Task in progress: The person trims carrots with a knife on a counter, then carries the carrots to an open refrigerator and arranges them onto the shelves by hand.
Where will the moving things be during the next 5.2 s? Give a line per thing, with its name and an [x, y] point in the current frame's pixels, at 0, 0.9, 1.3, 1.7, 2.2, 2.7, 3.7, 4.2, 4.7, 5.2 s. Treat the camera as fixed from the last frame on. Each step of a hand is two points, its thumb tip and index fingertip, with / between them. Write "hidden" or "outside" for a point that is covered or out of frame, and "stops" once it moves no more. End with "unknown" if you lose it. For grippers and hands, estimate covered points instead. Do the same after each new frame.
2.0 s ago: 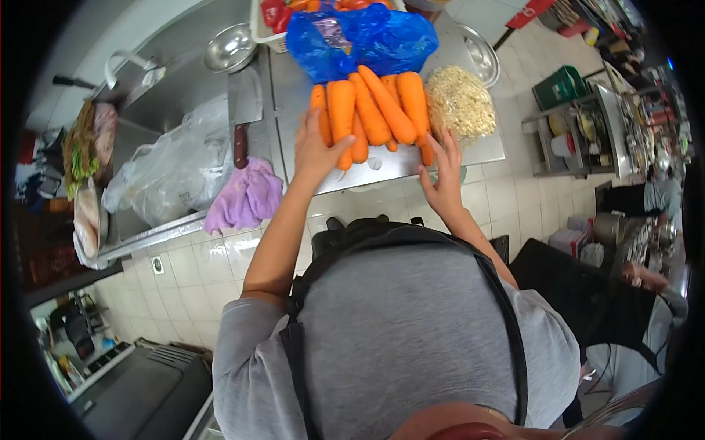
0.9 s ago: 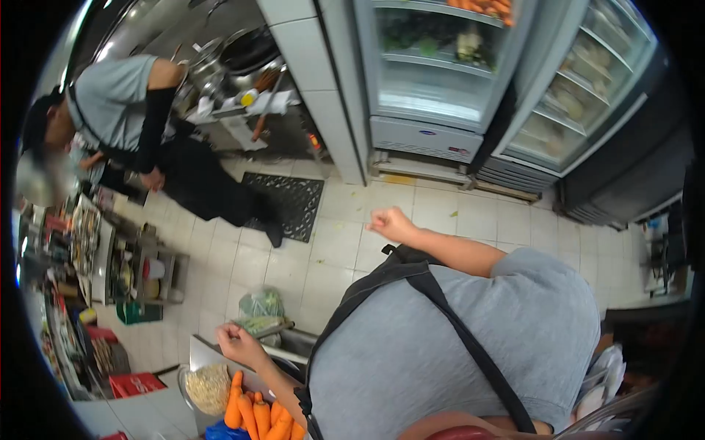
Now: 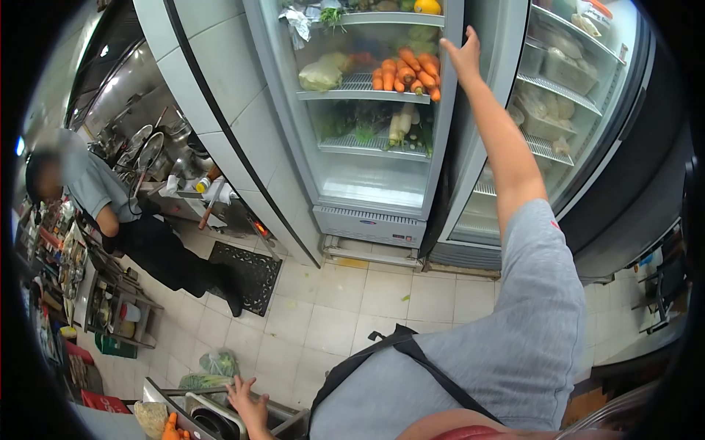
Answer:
glass refrigerator door: [369, 99] [369, 99] [345, 111] [323, 108] [308, 116] [318, 118] [338, 113] [386, 185] [430, 178] [430, 178]
left hand: [266, 399]/[252, 384] [200, 391]/[197, 389] [203, 389]/[188, 379] [199, 414]/[187, 410] outside outside [173, 431]/[166, 427] [159, 430]/[154, 425] [167, 348]/[161, 338] [255, 313]/[248, 303]
right hand: [437, 40]/[469, 28] [263, 25]/[261, 7] [253, 53]/[250, 44] [260, 48]/[256, 41] [251, 54]/[252, 49] [257, 49]/[258, 46] [209, 93]/[219, 78] [218, 184]/[205, 150] [610, 239]/[666, 277] [606, 194]/[641, 213]

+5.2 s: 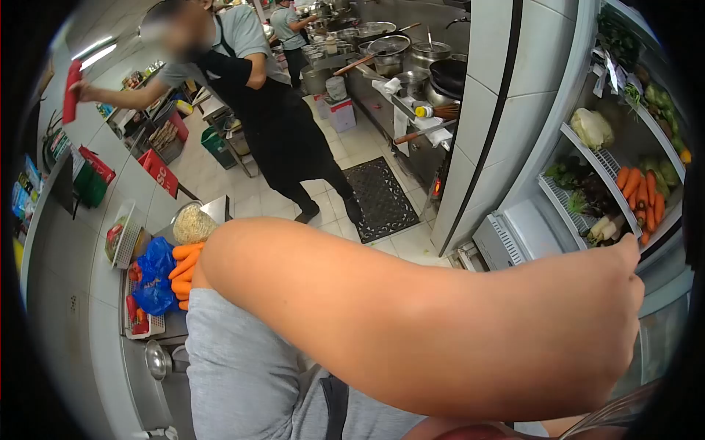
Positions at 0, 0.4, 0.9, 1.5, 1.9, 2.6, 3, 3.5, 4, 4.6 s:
large bunch of carrots: [183, 283] [183, 283] [183, 283] [184, 288] [184, 286] [183, 294] [233, 265] [463, 231] [474, 204] [557, 156]
left hand: [540, 343]/[540, 327] [367, 305]/[386, 284] [192, 322]/[186, 326] [189, 292]/[187, 301] [189, 289]/[185, 296] [187, 304]/[188, 303] [241, 282]/[241, 274] [443, 238]/[440, 229] [484, 200]/[485, 186] [553, 175]/[552, 171]

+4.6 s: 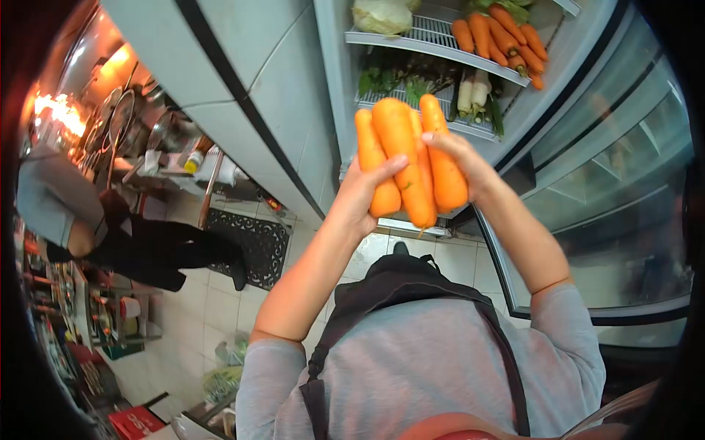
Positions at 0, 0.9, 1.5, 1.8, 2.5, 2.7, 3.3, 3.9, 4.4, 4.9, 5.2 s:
large bunch of carrots: [410, 157] outside [441, 15] [446, 16] stops
pair of thick carrots: outside outside outside outside outside outside outside outside outside [260, 421] [324, 311]
pair of slender carrots: outside outside outside outside outside outside outside outside outside [273, 436] [282, 362]
left hand: [406, 157]/[392, 134] outside [439, 4]/[432, 1] [439, 14]/[435, 8] [334, 343]/[320, 336] [327, 407]/[308, 404] outside outside outside [272, 433]/[252, 426] [284, 367]/[265, 352]
right hand: [426, 133]/[411, 138] outside [457, 7]/[453, 3] [465, 15]/[456, 8] [460, 109]/[404, 75] [351, 269]/[291, 268] outside outside outside outside/[266, 414] [336, 354]/[311, 307]

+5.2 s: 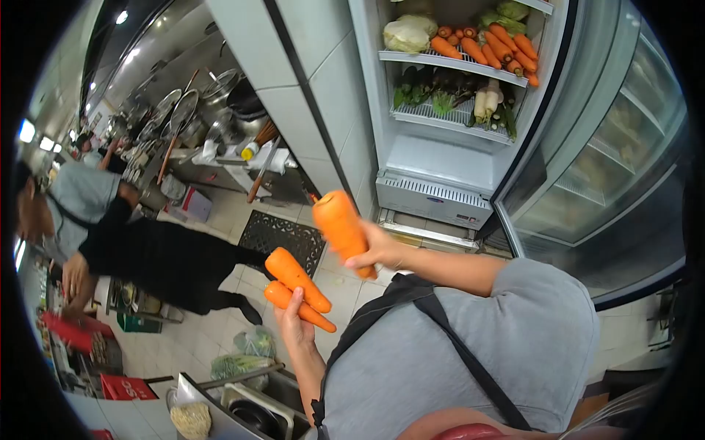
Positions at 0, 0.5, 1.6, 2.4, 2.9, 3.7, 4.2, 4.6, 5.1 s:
pair of thick carrots: [344, 231] [460, 30] [461, 19] stops
pair of slender carrots: [297, 291] [413, 58] [448, 11] [447, 30] [446, 14] stops
short stout carrot: [445, 47] [445, 47] [445, 47] [445, 47] [443, 46] [435, 41] [437, 37] [439, 33] [441, 29]
tapered carrot: [474, 51] [474, 51] [474, 51] [474, 51] [474, 51] [458, 39] [466, 40] [462, 43] [461, 46]
thick carrot with green stem: [500, 48] [500, 48] [500, 48] [500, 48] [500, 48] [492, 41] [489, 35] [488, 35] [491, 30]
left hand: [299, 289]/[285, 277] [424, 53]/[412, 49] [461, 5]/[460, 7] [453, 23]/[450, 22] [447, 44]/[454, 47] [449, 37]/[453, 39] [470, 53]/[467, 48] [472, 50]/[465, 39] [449, 46]/[448, 37]
right hand: [347, 265]/[334, 228] [457, 26]/[473, 22] [479, 15]/[477, 9] [529, 73]/[529, 65] [506, 50]/[506, 43] [499, 57]/[497, 36] [494, 48]/[496, 32] [490, 39]/[498, 34] [470, 44]/[471, 37]

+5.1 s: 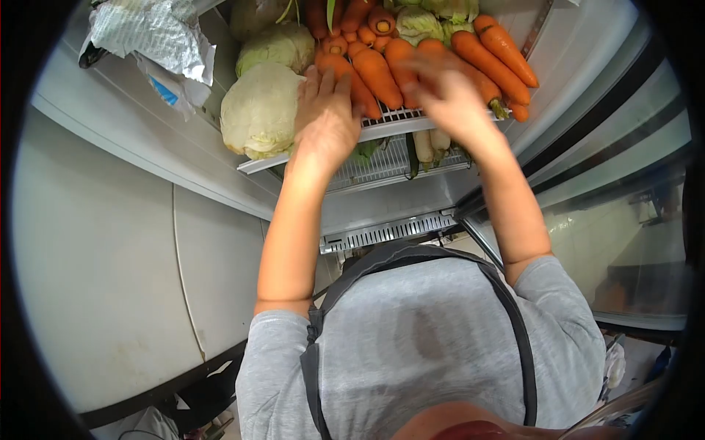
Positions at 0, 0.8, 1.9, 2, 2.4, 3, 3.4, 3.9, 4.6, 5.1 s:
short stout carrot: [328, 66] [322, 96] stops
thick carrot with green stem: [476, 80] [476, 80] [476, 80] [476, 80] [487, 74] [391, 52] [387, 48] [386, 54] [402, 65] [398, 61]
long carrot: [489, 66] [476, 53] [336, 53] [330, 54] stops
plump carrot: [506, 49] [492, 40] [494, 39] [496, 46] [494, 39] [465, 28] [426, 47] [414, 31] [363, 25] [362, 28]
smooth carrot: [515, 106] [515, 106] [515, 106] [515, 106] [515, 106] [515, 106] [486, 69] [480, 64] [462, 44] [423, 39]
left hand: [359, 100]/[348, 74] [490, 71]/[468, 60] [400, 69]/[404, 40] [451, 81]/[479, 72] [470, 92]/[500, 75] [387, 87]/[421, 54] [402, 89]/[423, 70] [444, 67]/[448, 58] [390, 76]/[393, 52] [385, 73]/[390, 55]
right hand: [407, 91]/[401, 65] [490, 62]/[499, 20] [473, 56]/[476, 28] [505, 72]/[509, 43] [501, 74]/[496, 41] [460, 46]/[469, 18] [493, 78]/[490, 49] [492, 81]/[489, 52] [464, 35]/[472, 18] [416, 44]/[422, 24]

